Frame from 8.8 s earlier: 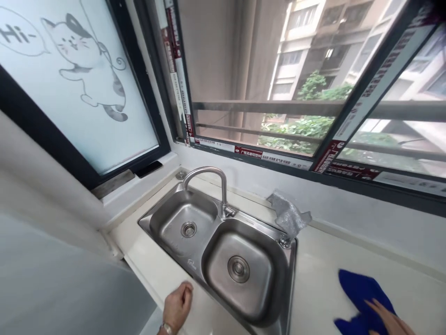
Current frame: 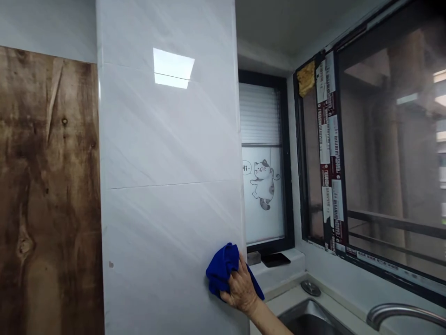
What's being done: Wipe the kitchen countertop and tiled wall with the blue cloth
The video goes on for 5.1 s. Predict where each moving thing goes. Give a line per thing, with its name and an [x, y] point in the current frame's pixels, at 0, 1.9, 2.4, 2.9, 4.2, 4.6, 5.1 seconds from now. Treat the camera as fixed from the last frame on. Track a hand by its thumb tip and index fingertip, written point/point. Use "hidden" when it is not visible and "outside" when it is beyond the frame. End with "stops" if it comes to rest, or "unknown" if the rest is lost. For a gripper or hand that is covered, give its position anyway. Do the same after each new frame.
blue cloth: [227, 270] outside [200, 290] [237, 251] [251, 275] [214, 285] outside
right hand: [220, 288]/[217, 264] outside [206, 311]/[193, 303] [231, 269]/[230, 249] [234, 286]/[243, 272] [186, 316]/[193, 300] outside

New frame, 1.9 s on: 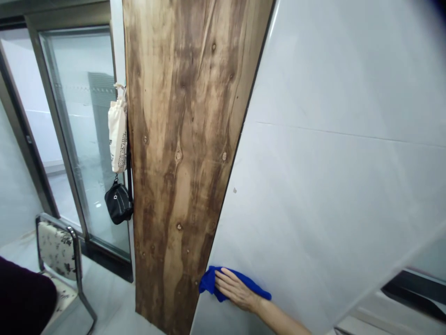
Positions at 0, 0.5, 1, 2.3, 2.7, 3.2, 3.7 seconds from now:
blue cloth: [226, 284] [303, 247] [383, 245] [384, 279] [316, 253] [222, 278] [239, 315]
right hand: [225, 292]/[214, 287] [305, 266]/[291, 252] [357, 255]/[365, 236] [344, 271]/[368, 268] [276, 254]/[284, 248] [217, 289]/[206, 284] [248, 316]/[237, 316]

